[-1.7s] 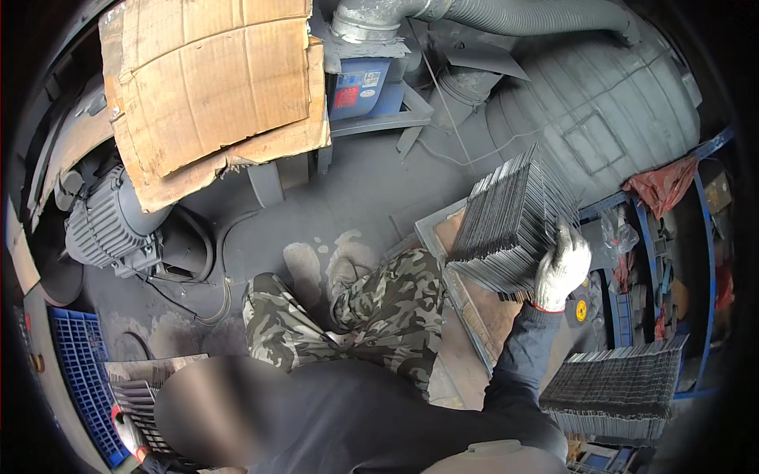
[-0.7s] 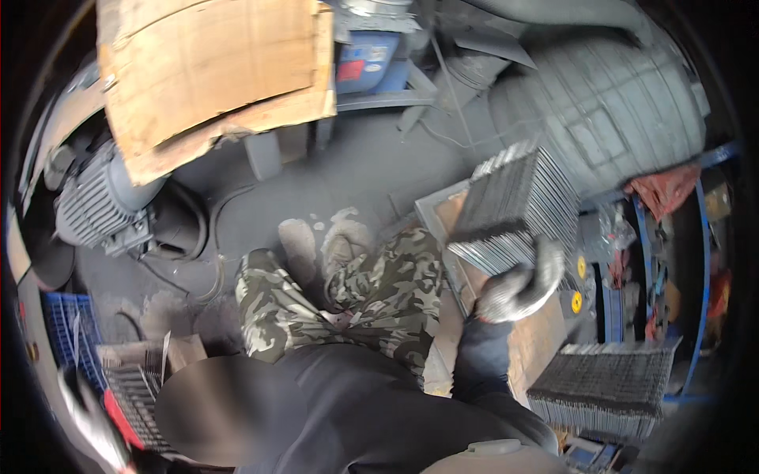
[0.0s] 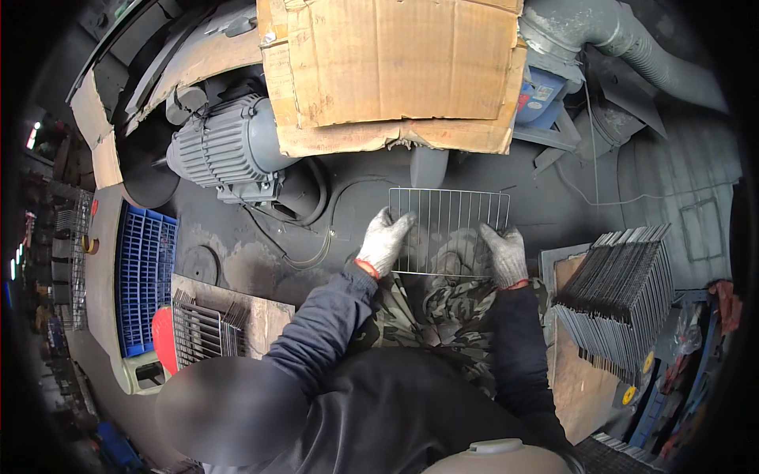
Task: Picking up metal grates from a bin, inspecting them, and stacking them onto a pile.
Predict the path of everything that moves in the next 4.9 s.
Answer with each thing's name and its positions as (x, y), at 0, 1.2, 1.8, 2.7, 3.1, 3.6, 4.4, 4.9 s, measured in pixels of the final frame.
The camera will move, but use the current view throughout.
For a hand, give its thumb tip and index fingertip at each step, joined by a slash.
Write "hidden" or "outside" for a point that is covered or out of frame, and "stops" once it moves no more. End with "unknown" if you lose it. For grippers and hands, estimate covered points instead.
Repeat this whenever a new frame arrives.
metal wire grate: (448, 232) (399, 234) (375, 228) (448, 246) (435, 256) (396, 233) (450, 235) (450, 229)
left hand: (408, 216)/(404, 216) (362, 214)/(363, 220) (343, 215)/(347, 218) (387, 252)/(375, 230) (406, 235)/(403, 235) (371, 211)/(367, 210) (417, 209)/(416, 209) (400, 212)/(410, 211)
right hand: (479, 227)/(478, 224) (457, 224)/(448, 222) (426, 218)/(420, 216) (470, 275)/(476, 254) (504, 257)/(514, 240) (438, 218)/(438, 217) (498, 225)/(490, 218) (497, 226)/(487, 226)

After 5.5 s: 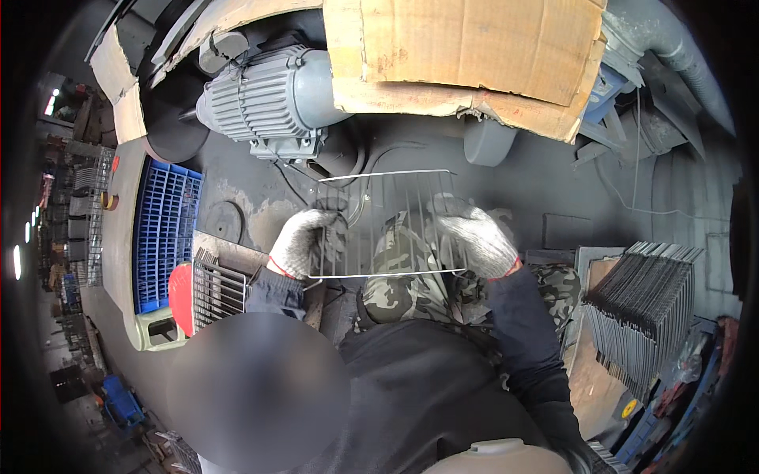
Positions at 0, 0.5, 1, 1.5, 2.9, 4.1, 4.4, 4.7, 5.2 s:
metal wire grate: (385, 223) (470, 175) (517, 276) (675, 332) hidden hidden hidden hidden hidden
metal wire grate: hidden hidden hidden (215, 304) (493, 215) (518, 217) (408, 193) (527, 231) (511, 239)
left hand: (326, 212)/(340, 205) (421, 154)/(428, 157) (347, 266)/(346, 231) (183, 283)/(189, 276) (462, 195)/(450, 178) (478, 187)/(482, 189) (374, 172)/(383, 173) (495, 201)/(496, 196) (474, 234)/(469, 188)
right hand: (447, 221)/(436, 213) (522, 181)/(512, 181) (593, 306)/(598, 283) (677, 370)/(691, 350) (528, 213)/(528, 208) (569, 210)/(556, 203) (481, 192)/(471, 184) (584, 238)/(579, 222) (540, 262)/(555, 237)

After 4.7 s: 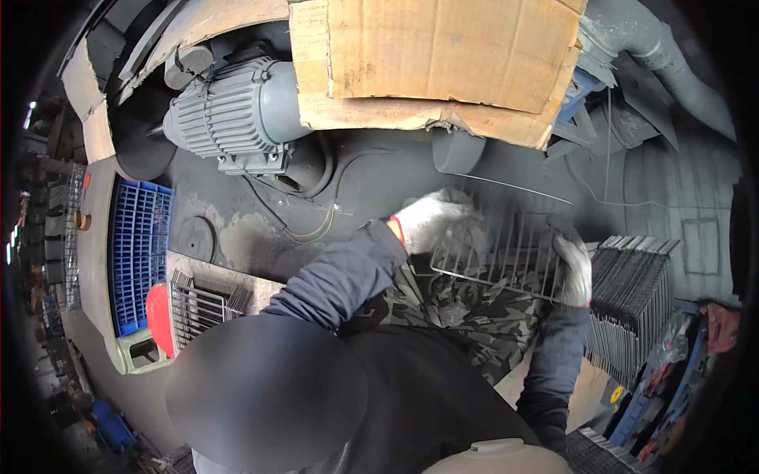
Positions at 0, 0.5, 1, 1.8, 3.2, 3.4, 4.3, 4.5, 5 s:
metal wire grate: (503, 237) (488, 252) (460, 249) (477, 225) (586, 279) (554, 290) (408, 240) (392, 234) (384, 237)
left hand: (471, 210)/(471, 203) (451, 247)/(445, 203) (432, 225)/(429, 219) (449, 199)/(441, 194) (440, 234)/(442, 205) (219, 247)/(218, 233) (177, 315)/(174, 309) (170, 318)/(168, 312) (155, 323)/(155, 317)
right hand: (561, 241)/(555, 225) (517, 269)/(531, 243) (529, 247)/(541, 232) (513, 219)/(512, 210) (619, 324)/(632, 300) (592, 327)/(599, 321) (469, 251)/(475, 240) (458, 244)/(461, 232) (452, 234)/(451, 221)

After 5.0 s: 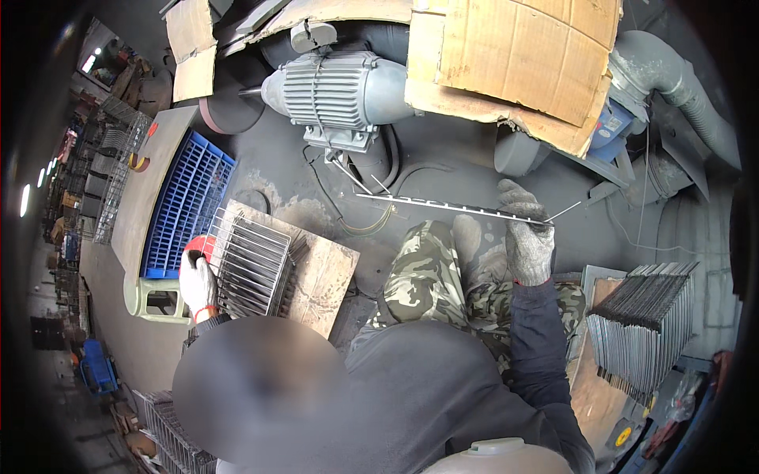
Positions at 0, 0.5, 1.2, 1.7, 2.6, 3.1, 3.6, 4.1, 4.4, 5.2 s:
metal wire grate: (451, 206) (526, 186) (683, 331) (684, 318) hidden hidden hidden hidden hidden hidden
metal wire grate: (247, 263) (257, 253) (387, 218) (419, 219) (512, 223) (521, 226) (521, 224) (524, 224) (469, 203) (579, 273)
left hand: (196, 258)/(197, 254) (199, 249)/(200, 246) (321, 190)/(326, 174) (358, 184)/(362, 163) (480, 208)/(475, 207) (483, 213)/(475, 212) (487, 209)/(479, 211) (503, 197)/(502, 204) (440, 186)/(445, 191) (555, 268)/(565, 247)
right hand: (506, 214)/(507, 202) (583, 243)/(596, 227) (668, 363)/(682, 343) (645, 353)/(664, 346) (545, 220)/(544, 216) (550, 224)/(548, 219) (548, 221)/(545, 217) (565, 234)/(558, 230) (523, 210)/(512, 207) (596, 276)/(623, 256)

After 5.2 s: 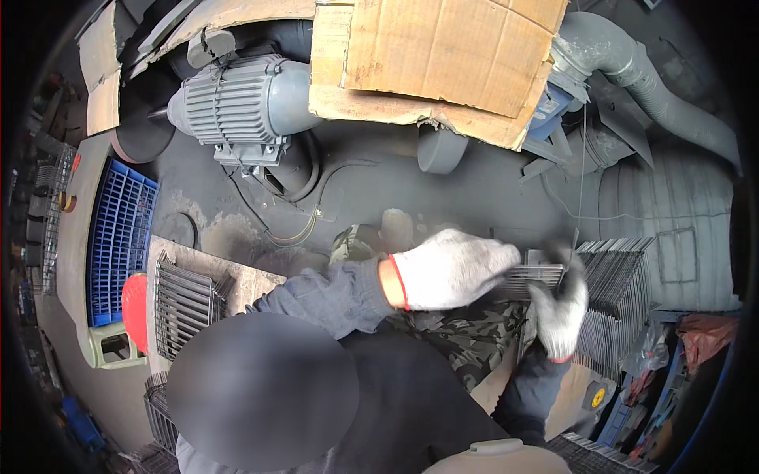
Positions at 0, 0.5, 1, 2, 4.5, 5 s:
metal wire grate: (522, 277) (466, 232) (452, 243) (411, 219) (423, 224) (469, 230)
left hand: (494, 276)/(504, 253) (424, 227)/(415, 213) (419, 225)/(414, 221) (378, 205)/(373, 204) (380, 203)/(381, 204) (432, 232)/(426, 193)
right hand: (540, 276)/(570, 254) (496, 270)/(498, 258) (503, 240)/(512, 226) (449, 213)/(449, 206) (479, 229)/(475, 217) (484, 260)/(492, 238)

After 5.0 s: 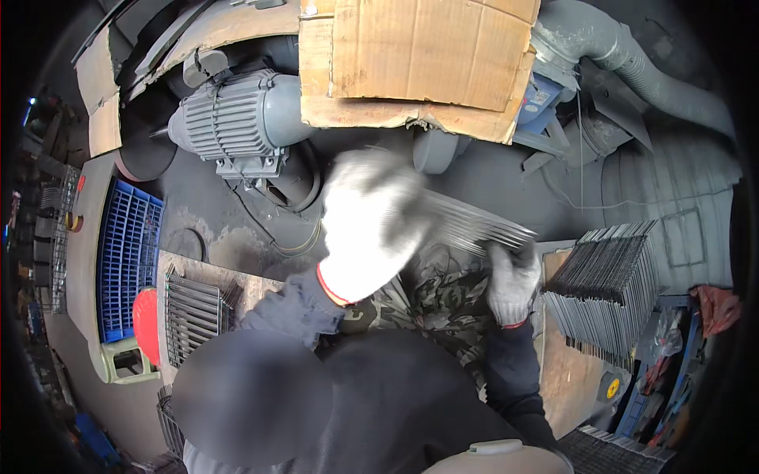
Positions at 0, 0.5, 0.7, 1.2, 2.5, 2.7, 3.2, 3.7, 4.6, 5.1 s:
metal wire grate: (463, 223) (444, 226) (457, 229) (399, 219) (650, 292) (650, 293) (643, 287) (643, 289) hidden hidden
metal wire grate: hidden hidden hidden hidden (184, 321) (185, 318) (164, 316) (194, 288) (371, 260) (427, 219)
left hand: (424, 226)/(413, 188) (406, 219)/(399, 220) (429, 213)/(420, 212) (369, 201)/(366, 201) (158, 301)/(156, 302) (159, 302)/(160, 300) (118, 303)/(112, 296) (129, 247)/(123, 231) (384, 231)/(389, 210) (385, 211)/(373, 196)
right hand: (482, 252)/(488, 230) (496, 248)/(509, 234) (495, 222)/(497, 212) (441, 202)/(439, 197) (649, 323)/(659, 293) (644, 319)/(652, 288) (622, 311)/(638, 296) (619, 314)/(637, 301) (530, 283)/(564, 266) (463, 219)/(462, 214)

